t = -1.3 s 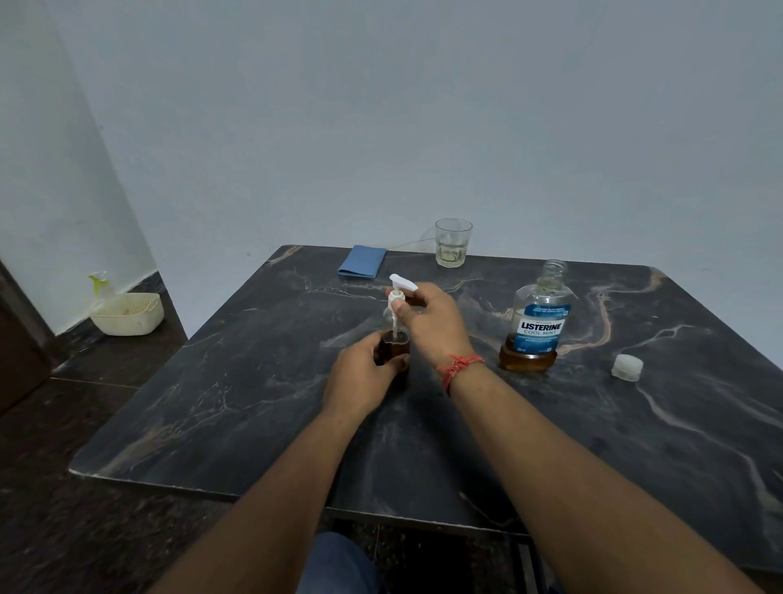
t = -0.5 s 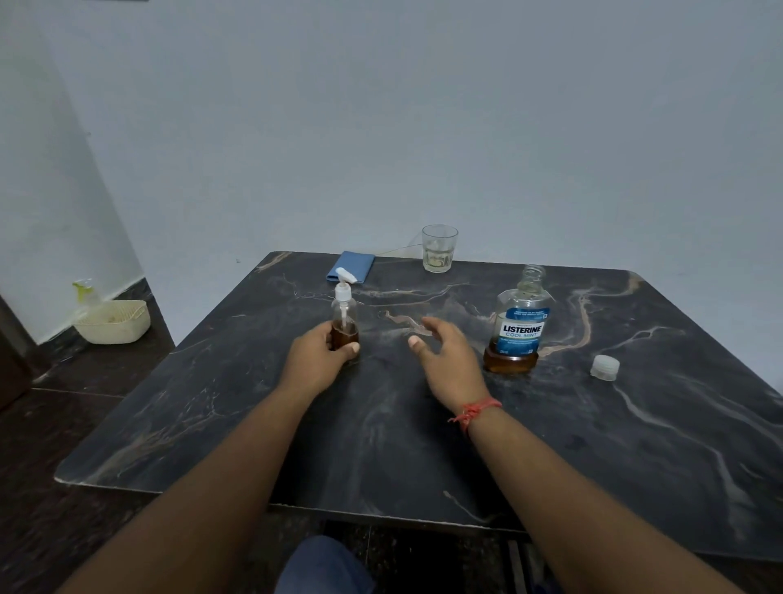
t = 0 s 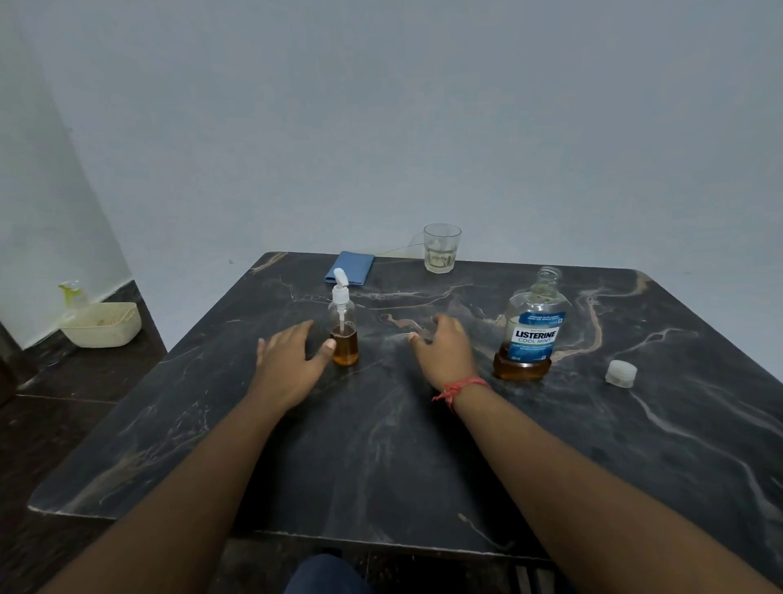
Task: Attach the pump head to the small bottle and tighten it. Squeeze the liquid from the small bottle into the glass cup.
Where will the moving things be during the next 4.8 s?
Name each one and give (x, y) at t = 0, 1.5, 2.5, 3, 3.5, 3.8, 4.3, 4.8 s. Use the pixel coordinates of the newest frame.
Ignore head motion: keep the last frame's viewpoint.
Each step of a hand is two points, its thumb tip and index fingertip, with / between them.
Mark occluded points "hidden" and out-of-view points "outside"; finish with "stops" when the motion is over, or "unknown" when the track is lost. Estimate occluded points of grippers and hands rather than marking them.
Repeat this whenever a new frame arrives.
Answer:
small clear pump bottle: (343, 326) (343, 326) (346, 326) (364, 334) (374, 343) (379, 340) (395, 336) (393, 339)
clear glass cup: (442, 249) (423, 293) (428, 338) (431, 336) (433, 336) (436, 334) (441, 335) (444, 332)
left hand: (330, 338)/(311, 317) (319, 319)/(299, 292) (363, 324)/(324, 256) (377, 334)/(372, 274) (377, 344)/(390, 299) (384, 341)/(399, 294) (396, 339)/(418, 292) (394, 345)/(407, 297)
right hand: (411, 331)/(432, 318) (405, 313)/(438, 295) (404, 372)/(434, 336) (407, 371)/(439, 336) (409, 371)/(444, 337) (415, 366)/(448, 334) (416, 366)/(455, 326) (414, 368)/(457, 335)

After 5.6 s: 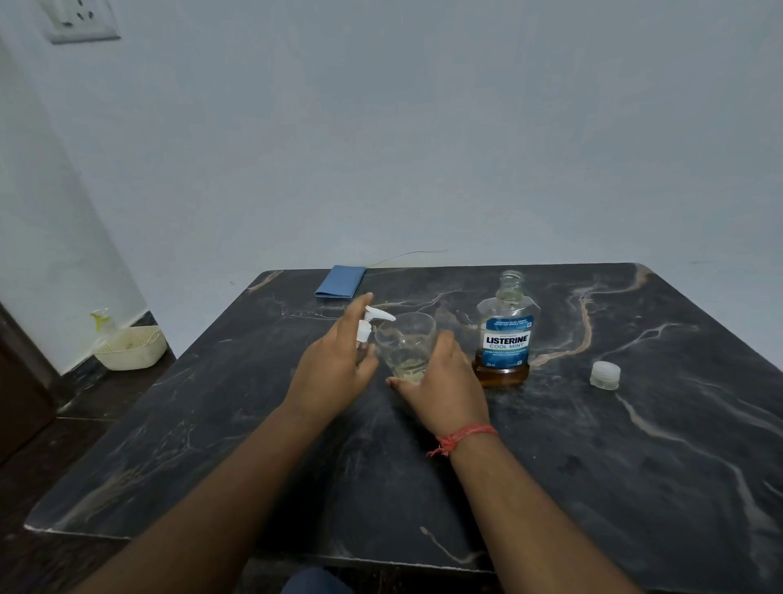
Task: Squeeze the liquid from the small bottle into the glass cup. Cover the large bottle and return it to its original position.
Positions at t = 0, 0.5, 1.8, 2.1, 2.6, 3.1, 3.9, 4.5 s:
small clear pump bottle: (361, 347) (333, 354) (356, 286) (369, 260) (376, 250) (381, 248) (383, 254) (383, 254)
clear glass cup: (406, 345) (410, 347) (416, 283) (420, 260) (417, 252) (421, 250) (421, 258) (421, 258)
left hand: (372, 348)/(368, 295) (350, 341)/(337, 327) (371, 307)/(359, 297) (381, 279)/(370, 271) (383, 273)/(372, 262) (391, 274)/(374, 263) (372, 326)/(366, 303) (493, 366)/(466, 323)
right hand: (387, 381)/(429, 341) (387, 380)/(431, 346) (399, 302)/(431, 284) (405, 277)/(436, 263) (404, 267)/(435, 254) (410, 267)/(443, 253) (378, 316)/(403, 293) (579, 374)/(574, 371)

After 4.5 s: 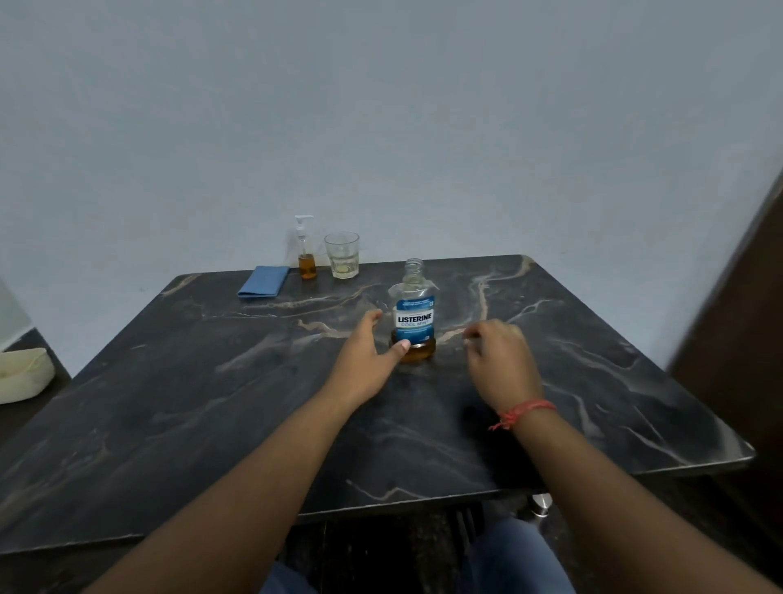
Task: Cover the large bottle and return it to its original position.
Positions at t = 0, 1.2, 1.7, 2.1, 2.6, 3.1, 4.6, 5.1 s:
large Listerine bottle: (414, 314) (400, 331) (400, 332) (400, 331) (400, 331) (401, 330) (424, 309) (409, 254)
white bottle cap: hidden (400, 282) (401, 283) (399, 283) (398, 285) (399, 284) (426, 268) (410, 223)
left hand: (405, 341)/(381, 307) (396, 346)/(395, 319) (396, 346)/(394, 321) (395, 345)/(392, 321) (395, 346)/(392, 320) (394, 346)/(389, 321) (367, 354)/(355, 314) (358, 302)/(341, 283)
right hand: (471, 340)/(468, 339) (408, 282)/(383, 268) (390, 290)/(395, 271) (403, 279)/(390, 260) (401, 289)/(396, 282) (402, 279)/(388, 275) (397, 335)/(438, 319) (390, 276)/(421, 266)

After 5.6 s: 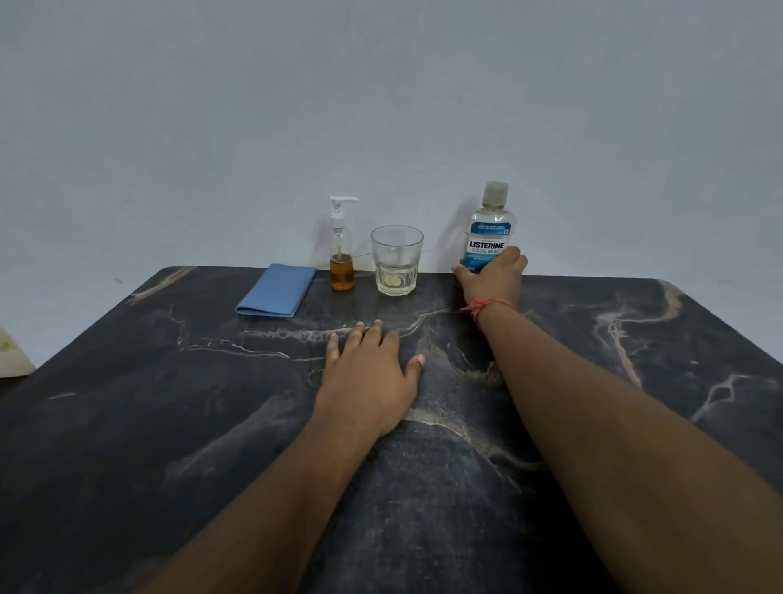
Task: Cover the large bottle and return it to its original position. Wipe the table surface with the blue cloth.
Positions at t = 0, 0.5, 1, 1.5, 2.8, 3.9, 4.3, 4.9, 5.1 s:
folded blue cloth: (276, 290) (276, 290) (276, 290) (260, 290) outside (227, 591) (304, 576) outside outside
left hand: (419, 351)/(395, 321) (418, 351)/(394, 323) (359, 358)/(336, 324) (202, 370)/(183, 336) (190, 505)/(191, 445) (86, 591)/(101, 508) outside/(114, 503) outside/(164, 506) outside/(170, 507)
right hand: (455, 264)/(498, 253) (447, 265)/(492, 253) (407, 319)/(418, 322) (238, 323)/(267, 282) outside outside outside/(190, 578) outside outside

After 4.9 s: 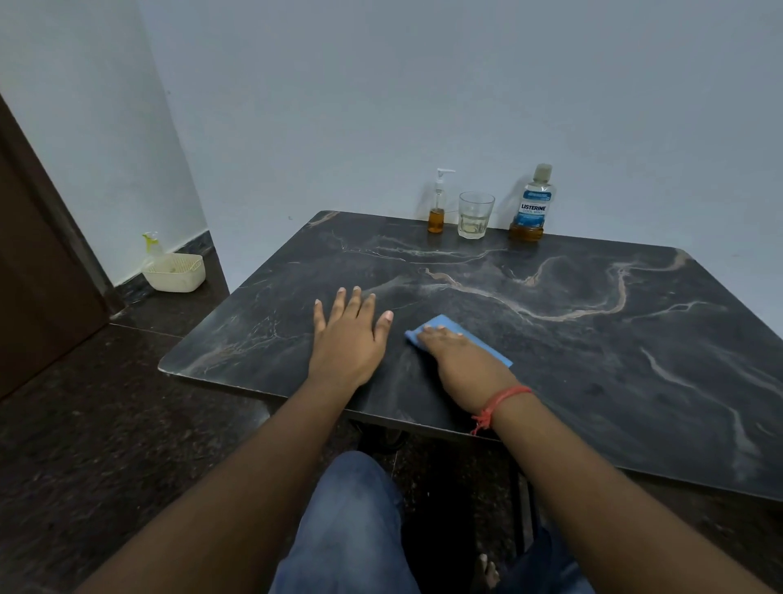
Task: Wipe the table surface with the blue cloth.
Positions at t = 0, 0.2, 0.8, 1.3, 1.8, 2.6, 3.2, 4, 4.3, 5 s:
folded blue cloth: (456, 339) (450, 353) (416, 380) (458, 372) (573, 380) (600, 382) (566, 342) (605, 371) (617, 397) (705, 424)
left hand: (384, 311)/(368, 294) (384, 314)/(368, 297) (364, 301)/(350, 289) (387, 315)/(372, 296) (421, 320)/(405, 298) (449, 326)/(431, 298) (519, 341)/(499, 310) (518, 340)/(499, 310) (520, 341)/(500, 312) (612, 371)/(584, 334)
right hand: (442, 349)/(416, 323) (442, 369)/(411, 343) (411, 400)/(377, 372) (443, 390)/(412, 357) (548, 392)/(520, 347) (582, 395)/(555, 357) (546, 347)/(531, 332) (602, 391)/(562, 355) (629, 433)/(569, 390) (682, 441)/(640, 386)

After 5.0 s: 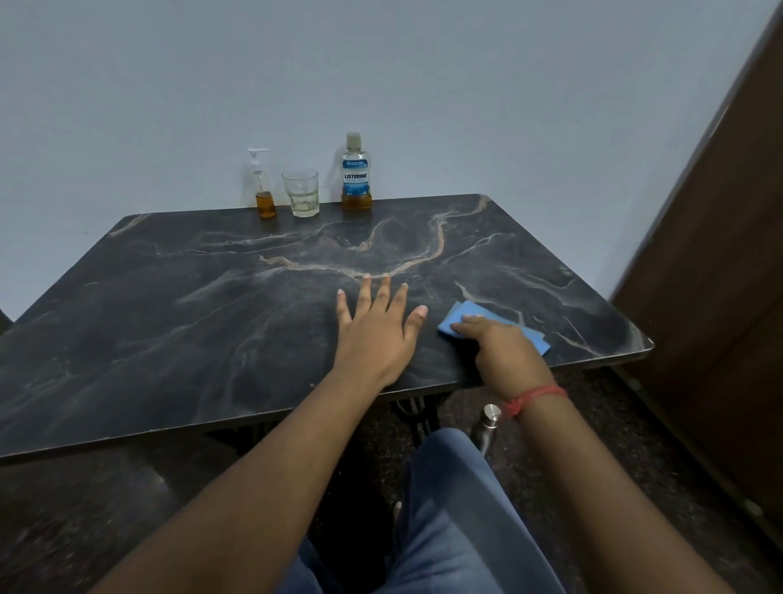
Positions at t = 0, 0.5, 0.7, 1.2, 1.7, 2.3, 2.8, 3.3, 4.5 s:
folded blue cloth: (492, 328) (452, 316) (440, 300) (506, 287) (496, 331) (529, 332) (565, 323) (468, 287) (393, 304)
left hand: (420, 307)/(402, 282) (422, 309)/(404, 282) (418, 307)/(400, 280) (423, 308)/(403, 279) (423, 310)/(404, 281) (425, 310)/(405, 283) (424, 311)/(403, 284) (424, 311)/(405, 285) (344, 292)/(326, 265)
right hand: (484, 347)/(451, 313) (438, 336)/(412, 324) (403, 314)/(397, 306) (495, 299)/(471, 283) (502, 358)/(453, 327) (526, 359)/(478, 324) (539, 336)/(510, 306) (465, 304)/(439, 288) (417, 308)/(399, 279)

